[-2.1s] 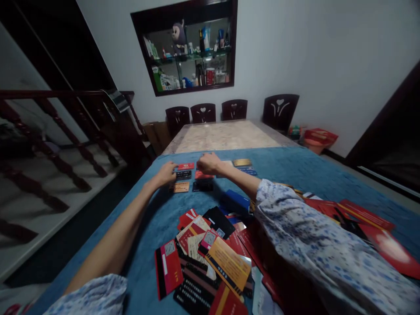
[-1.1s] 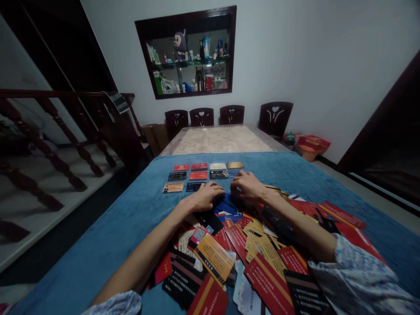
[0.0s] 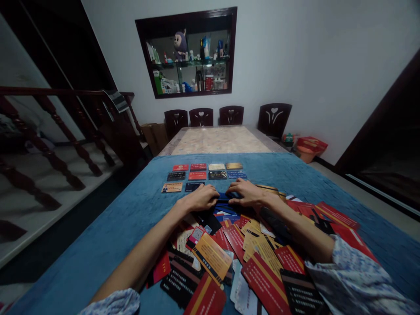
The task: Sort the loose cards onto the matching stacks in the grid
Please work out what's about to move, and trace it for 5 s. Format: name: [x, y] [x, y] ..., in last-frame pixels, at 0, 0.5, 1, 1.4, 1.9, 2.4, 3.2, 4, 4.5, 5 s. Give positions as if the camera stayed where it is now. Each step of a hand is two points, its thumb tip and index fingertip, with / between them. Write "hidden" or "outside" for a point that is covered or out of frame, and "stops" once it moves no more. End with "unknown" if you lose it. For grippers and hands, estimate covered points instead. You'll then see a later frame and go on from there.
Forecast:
small stack of blue cards: [223, 199] [222, 195] [221, 191] [221, 196] [221, 196] [222, 191] [225, 183] [232, 184] [240, 170] [238, 169]
left hand: [216, 201]/[217, 205] [214, 193]/[217, 199] [210, 190]/[219, 190] [209, 195]/[214, 197] [211, 198]/[215, 198] [210, 190]/[218, 188] [212, 186]/[218, 178] [224, 192]/[226, 182] [230, 176]/[232, 170] [229, 175]/[231, 171]
right hand: [229, 203]/[226, 197] [230, 193]/[228, 195] [230, 188]/[226, 187] [232, 195]/[229, 196] [232, 200]/[229, 200] [231, 191]/[226, 187] [232, 190]/[225, 176] [239, 193]/[234, 181] [247, 176]/[245, 170] [246, 175]/[243, 170]

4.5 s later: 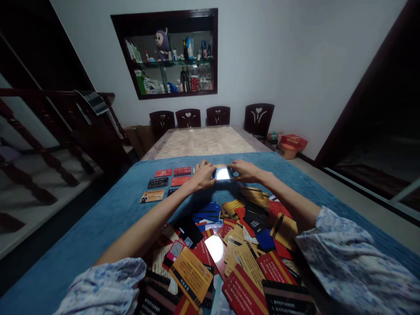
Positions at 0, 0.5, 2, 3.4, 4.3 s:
left hand: [215, 181]/[217, 174] [214, 179]/[216, 174] [211, 184]/[215, 179] [203, 211]/[203, 209] [202, 218]/[205, 209]
right hand: [231, 180]/[229, 173] [231, 178]/[228, 173] [230, 181]/[226, 174] [214, 212]/[213, 206] [215, 218]/[212, 207]

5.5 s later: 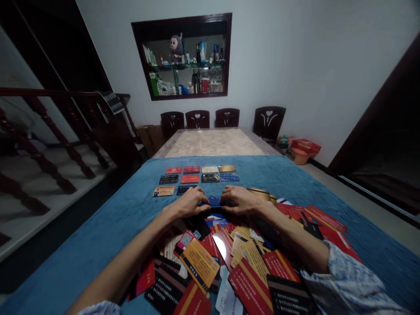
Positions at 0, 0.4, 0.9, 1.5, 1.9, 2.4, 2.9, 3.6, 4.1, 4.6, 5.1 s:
small stack of blue cards: [215, 207] [213, 200] [211, 196] [212, 194] [212, 192] [214, 193] [217, 192] [231, 179] [231, 174] stops
left hand: [210, 208]/[210, 207] [204, 196]/[207, 201] [200, 195]/[209, 190] [199, 199]/[209, 189] [200, 198]/[209, 186] [205, 202]/[210, 187] [207, 201]/[213, 188] [222, 187]/[225, 180] [223, 180]/[225, 175] stops
right hand: [225, 208]/[221, 207] [224, 198]/[220, 200] [223, 195]/[216, 190] [223, 197]/[213, 188] [222, 201]/[214, 185] [222, 202]/[218, 188] [225, 200]/[222, 189] [240, 187]/[237, 179] [239, 181]/[236, 174] stops

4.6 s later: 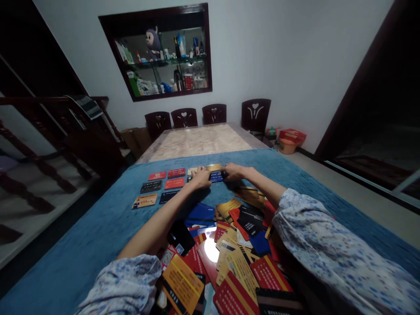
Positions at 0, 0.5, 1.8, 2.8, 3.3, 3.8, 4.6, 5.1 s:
left hand: [210, 183]/[211, 178] [209, 183]/[211, 178] [208, 185]/[214, 182] [238, 196]/[240, 196] [238, 196]/[239, 197] [235, 195]/[240, 195] [228, 191]/[234, 192] [230, 189]/[236, 192]
right hand: [226, 181]/[221, 175] [227, 180]/[223, 177] [238, 176]/[234, 175] [253, 193]/[250, 189] [253, 198]/[250, 195] [254, 195]/[252, 197] [256, 185]/[250, 184] [254, 189]/[251, 189]

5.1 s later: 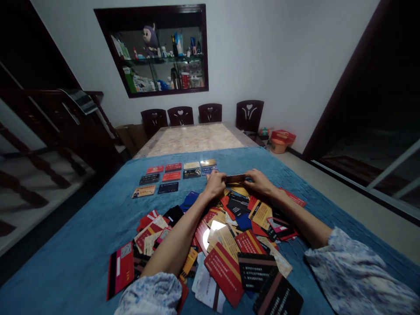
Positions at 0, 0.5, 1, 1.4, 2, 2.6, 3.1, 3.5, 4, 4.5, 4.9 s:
small stack of gold cards: [235, 179] [239, 173] [238, 177] [236, 181] [232, 179] [232, 179] [232, 179] [233, 179] [231, 172] [218, 161] [212, 159]
left hand: [222, 181]/[227, 184] [224, 180]/[229, 179] [231, 180]/[235, 175] [229, 180]/[232, 180] [223, 180]/[229, 176] [222, 181]/[227, 176] [223, 183]/[228, 175] [226, 184]/[228, 176] [224, 178]/[225, 170] [210, 167]/[212, 164] [205, 164]/[208, 162]
right hand: [243, 181]/[241, 181] [244, 169]/[240, 168] [239, 175]/[236, 175] [238, 178]/[235, 177] [241, 178]/[237, 174] [242, 183]/[236, 173] [241, 182]/[236, 172] [240, 183]/[238, 173] [237, 178]/[236, 169] [225, 167]/[224, 162] [219, 164]/[218, 161]

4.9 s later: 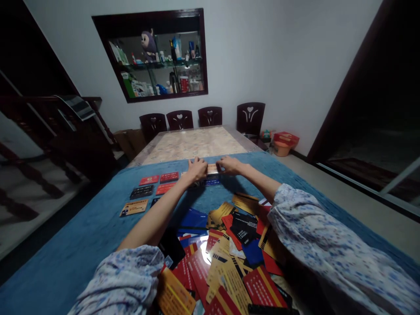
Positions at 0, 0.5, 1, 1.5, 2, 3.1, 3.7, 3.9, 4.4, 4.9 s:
left hand: [205, 174]/[207, 171] [202, 176]/[205, 175] [201, 176]/[205, 175] [202, 177]/[205, 177] [202, 176]/[204, 173] [201, 207]/[212, 201] [186, 230]/[195, 218] [185, 235]/[194, 218] [184, 232]/[192, 221] [180, 224]/[189, 220]
right hand: [221, 173]/[219, 170] [217, 175]/[216, 173] [217, 175]/[214, 173] [215, 175]/[214, 174] [219, 173]/[212, 166] [230, 201]/[223, 199] [204, 224]/[201, 218] [201, 227]/[199, 218] [199, 233]/[199, 219] [198, 228]/[197, 220]

